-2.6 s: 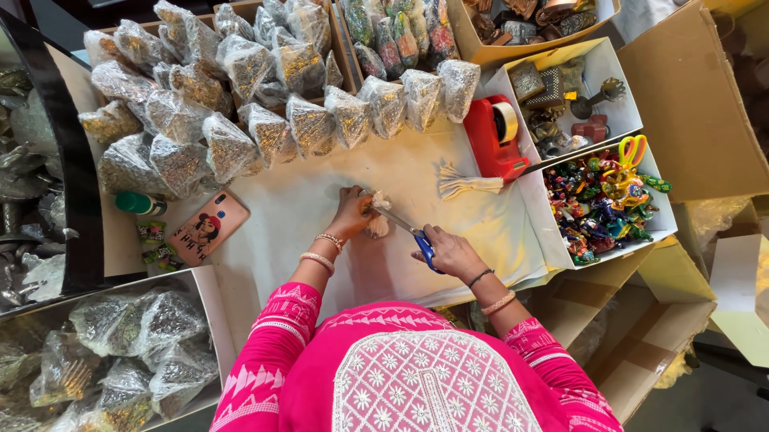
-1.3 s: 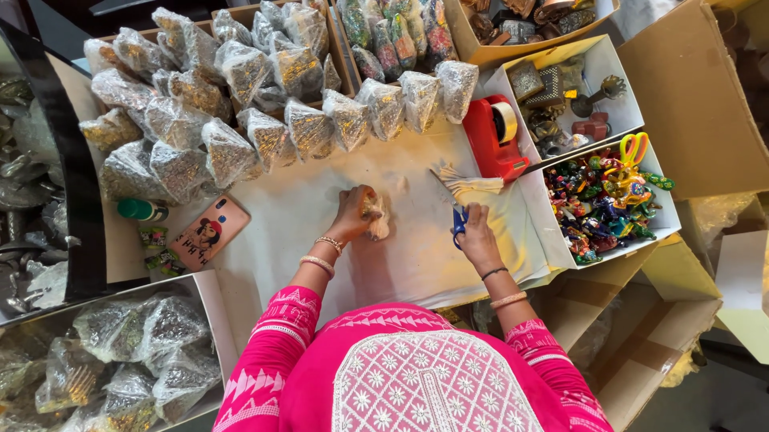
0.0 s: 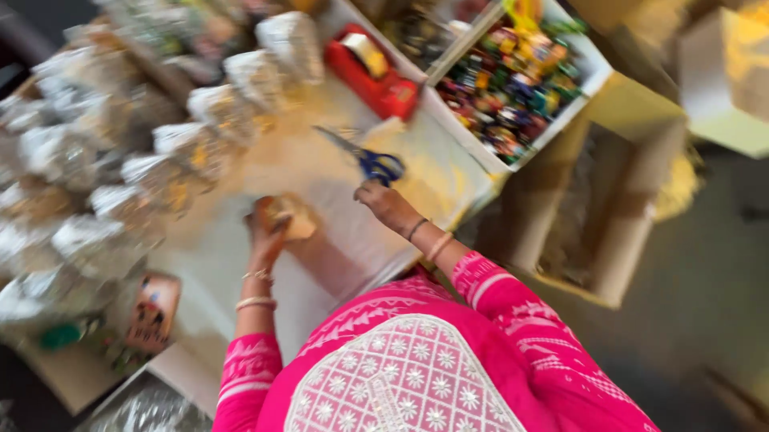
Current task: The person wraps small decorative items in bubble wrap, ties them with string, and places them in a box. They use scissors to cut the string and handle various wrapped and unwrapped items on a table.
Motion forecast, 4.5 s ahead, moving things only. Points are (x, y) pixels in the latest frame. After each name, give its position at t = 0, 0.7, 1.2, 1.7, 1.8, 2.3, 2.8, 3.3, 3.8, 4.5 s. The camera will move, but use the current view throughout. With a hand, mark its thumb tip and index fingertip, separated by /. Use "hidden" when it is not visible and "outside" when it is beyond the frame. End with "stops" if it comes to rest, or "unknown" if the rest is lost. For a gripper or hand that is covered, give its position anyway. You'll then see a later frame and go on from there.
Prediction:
small bubble-wrapped ornament: (292, 218) (283, 222) (282, 223) (277, 216) (277, 215) (287, 218) stops
strip of clear tape: hidden hidden hidden hidden hidden hidden hidden (390, 81) (411, 110) hidden
left hand: (290, 218)/(270, 199) (281, 224)/(262, 206) (279, 223)/(258, 211) (279, 215)/(257, 204) (281, 216)/(259, 199) stops
right hand: (364, 202)/(359, 201) (544, 237)/(535, 233) (530, 166)/(532, 167) (286, 218)/(278, 193) (284, 217)/(277, 197) (320, 171)/(319, 163) (397, 92)/(397, 88) (401, 85)/(403, 83) (408, 109)/(412, 108) (349, 173)/(352, 170)

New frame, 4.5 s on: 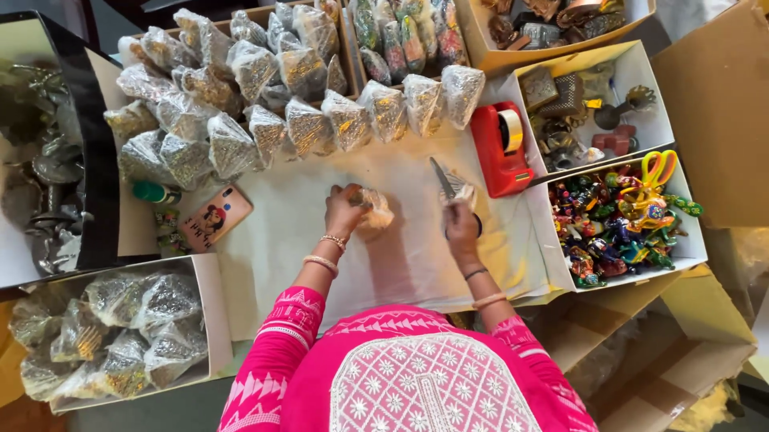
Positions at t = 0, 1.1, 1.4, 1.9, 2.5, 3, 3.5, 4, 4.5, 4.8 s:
small bubble-wrapped ornament: (373, 210) (375, 212) (376, 213) (375, 215) (374, 216) (375, 212) (370, 209) (352, 212) (343, 225) (350, 223)
left hand: (370, 207)/(361, 189) (367, 206)/(374, 184) (373, 210)/(370, 185) (368, 216)/(364, 190) (362, 212)/(365, 192) (354, 202)/(360, 199) (353, 201)/(362, 199) (336, 205)/(343, 204) (335, 217)/(338, 214) (346, 213)/(350, 208)
right hand: (446, 206)/(449, 204) (375, 207)/(381, 198) (376, 208)/(382, 198) (380, 213)/(379, 199) (389, 212)/(386, 196) (383, 220)/(380, 198) (385, 212)/(377, 200) (394, 218)/(389, 211) (376, 214)/(370, 213) (362, 221)/(356, 213)

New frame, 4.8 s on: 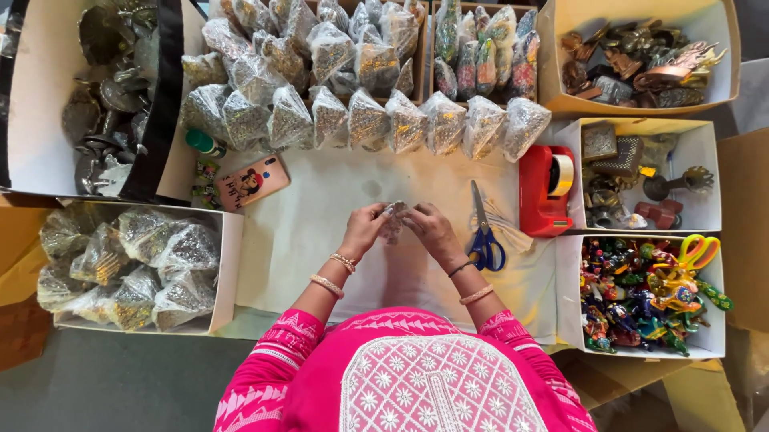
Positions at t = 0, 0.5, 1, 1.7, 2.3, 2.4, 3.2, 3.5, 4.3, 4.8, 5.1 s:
small bubble-wrapped ornament: (392, 222) (401, 223) (404, 221) (404, 218) (404, 216) (401, 215) (406, 215) (404, 211) (404, 220) stops
left hand: (390, 211)/(394, 207) (398, 214)/(401, 211) (402, 214)/(402, 212) (402, 223)/(405, 215) (395, 222)/(401, 215) (394, 223)/(401, 213) (394, 231)/(402, 212) (391, 222)/(401, 214) stops

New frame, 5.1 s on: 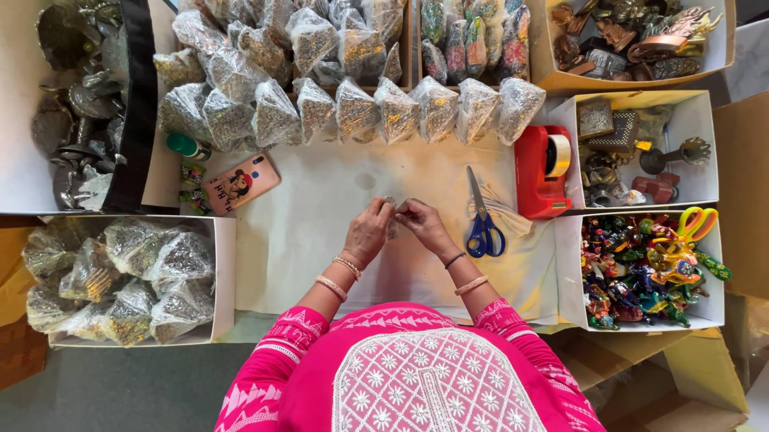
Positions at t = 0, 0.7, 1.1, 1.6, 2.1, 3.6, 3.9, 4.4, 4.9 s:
small bubble-wrapped ornament: (390, 216) (388, 222) (390, 218) (413, 214) (408, 217) (400, 204) stops
strip of clear tape: hidden hidden hidden hidden hidden hidden hidden (563, 185) (557, 219)
left hand: (387, 218)/(391, 209) (392, 219)/(375, 187) (369, 209)/(363, 200) (404, 225)/(400, 203) (406, 222)/(400, 207) (398, 201)/(392, 181) stops
right hand: (397, 217)/(401, 216) (400, 220)/(401, 218) (408, 212)/(409, 211) (423, 201)/(421, 198) (434, 198)/(423, 195) (567, 203)/(572, 196) (557, 192)/(562, 190) (570, 195)/(574, 194) (556, 218)/(563, 217)

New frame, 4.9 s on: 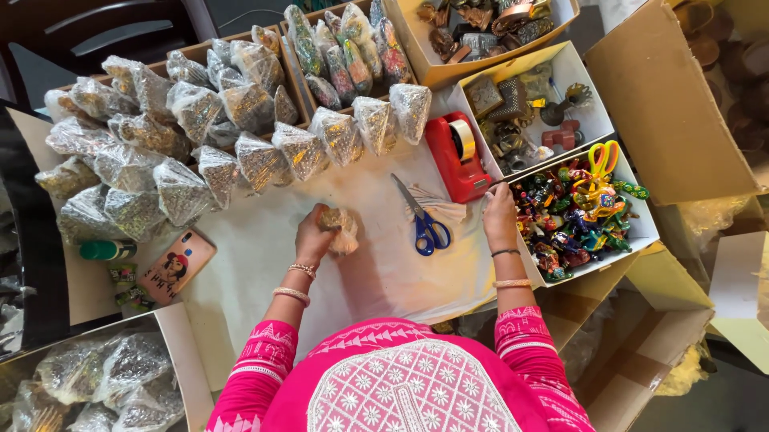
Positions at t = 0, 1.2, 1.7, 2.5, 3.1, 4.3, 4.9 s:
small bubble-wrapped ornament: (340, 229) (343, 231) (343, 231) (345, 236) (344, 239) (313, 250) (294, 248)
left hand: (339, 228)/(329, 211) (342, 227)/(330, 209) (342, 228)/(332, 208) (335, 228)/(334, 213) (335, 233)/(329, 217) (308, 255)/(304, 242) (291, 249)/(282, 233)
right hand: (488, 193)/(494, 191) (368, 217)/(371, 213) (342, 220)/(340, 213) (345, 227)/(344, 215) (351, 235)/(352, 227) (357, 225)/(344, 232) (367, 254)/(364, 241)

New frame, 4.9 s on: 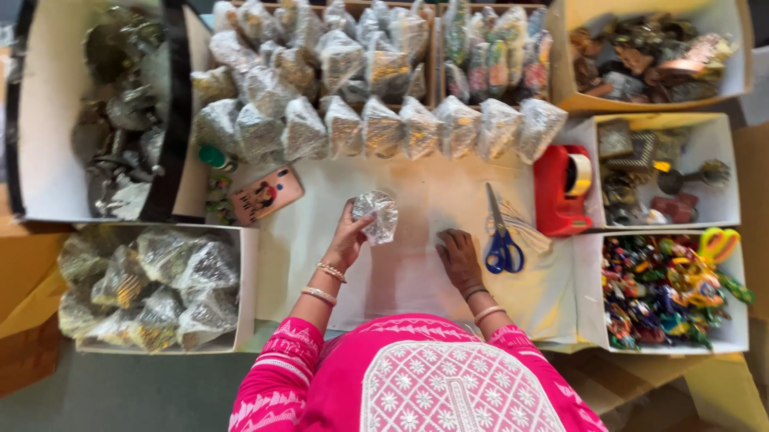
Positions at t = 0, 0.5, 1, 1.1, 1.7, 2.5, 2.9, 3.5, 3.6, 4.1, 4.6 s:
small bubble-wrapped ornament: (375, 217) (326, 201) (272, 117) (284, 86) (308, 79) (306, 79) (307, 80) (309, 70) (310, 66) (395, 215) (421, 295)
left hand: (373, 217)/(367, 199) (332, 206)/(316, 183) (289, 123)/(253, 105) (301, 94)/(259, 64) (319, 87)/(302, 60) (311, 95)/(300, 54) (312, 88)/(311, 71) (301, 75)/(308, 52) (298, 65)/(304, 38) (374, 199)/(380, 184) (412, 267)/(425, 261)
right hand: (437, 247)/(438, 234) (443, 249)/(443, 237) (445, 253)/(445, 241) (446, 255)/(445, 243) (446, 256)/(446, 245) (448, 255)/(447, 244) (447, 254)/(447, 243) (448, 254)/(448, 244) (448, 254)/(448, 244) (459, 242)/(459, 239) (441, 286)/(440, 277)

